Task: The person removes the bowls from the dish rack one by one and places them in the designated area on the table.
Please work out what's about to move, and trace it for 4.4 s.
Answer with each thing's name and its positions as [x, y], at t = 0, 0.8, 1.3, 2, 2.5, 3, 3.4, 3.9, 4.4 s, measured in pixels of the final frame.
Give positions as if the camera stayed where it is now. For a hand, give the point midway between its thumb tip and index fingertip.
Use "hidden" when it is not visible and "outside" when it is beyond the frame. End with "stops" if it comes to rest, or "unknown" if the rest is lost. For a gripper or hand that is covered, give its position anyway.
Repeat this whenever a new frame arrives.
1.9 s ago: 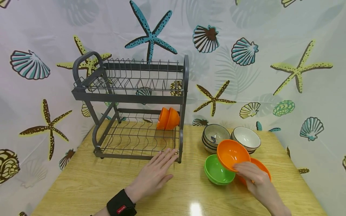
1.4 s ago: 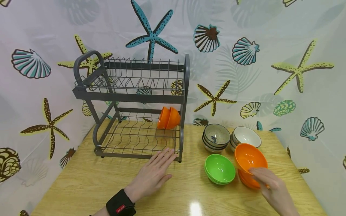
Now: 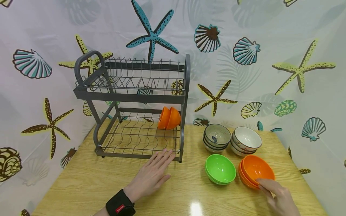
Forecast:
left hand: [173, 162] [171, 160] [169, 150] [163, 133] [162, 127] [163, 123] [164, 121] stops
right hand: [253, 180] [252, 177] [248, 174] [238, 172] [233, 173] [230, 174] stops

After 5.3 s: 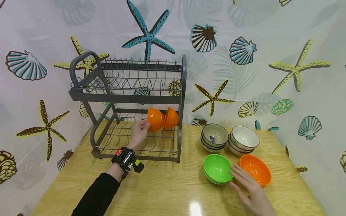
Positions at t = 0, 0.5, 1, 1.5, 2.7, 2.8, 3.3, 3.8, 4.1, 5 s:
orange plastic bowl: [155, 119] [153, 123] [155, 129] [165, 140] [184, 166] [184, 167] [185, 168] [188, 168] [195, 165] [223, 158]
left hand: [152, 122] [150, 127] [152, 137] [158, 149] [173, 172] [174, 174] [176, 175] [179, 175] [181, 173] [173, 166]
right hand: [227, 175] [229, 172] [226, 165] [218, 161] [197, 164] [195, 167] [193, 175] [196, 179] [203, 175] [226, 171]

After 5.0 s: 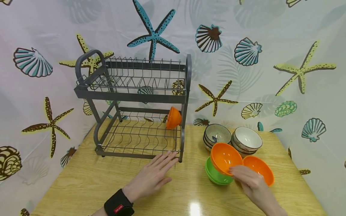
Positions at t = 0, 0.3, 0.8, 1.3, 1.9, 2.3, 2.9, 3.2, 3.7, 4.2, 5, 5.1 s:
orange plastic bowl: [227, 159] [238, 158] [250, 160] [258, 162] [260, 167] [261, 170] stops
right hand: [229, 172] [239, 172] [249, 172] [256, 174] [258, 179] [258, 181] [253, 180] [252, 178] [245, 175] [236, 175] [231, 176] [231, 176]

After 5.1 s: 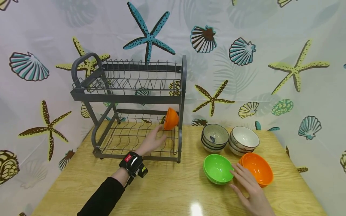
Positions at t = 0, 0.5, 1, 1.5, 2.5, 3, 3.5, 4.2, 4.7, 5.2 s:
orange plastic bowl: [171, 119] [171, 119] [172, 118] [171, 119] [166, 129] [176, 136] [191, 160] [203, 163] [238, 156] [261, 160]
left hand: [166, 129] [170, 125] [171, 123] [169, 122] [164, 134] [172, 147] [185, 170] [187, 170] [171, 161] [160, 162]
right hand: [229, 175] [229, 175] [228, 175] [229, 175] [226, 172] [217, 167] [204, 164] [210, 174] [239, 170] [259, 172]

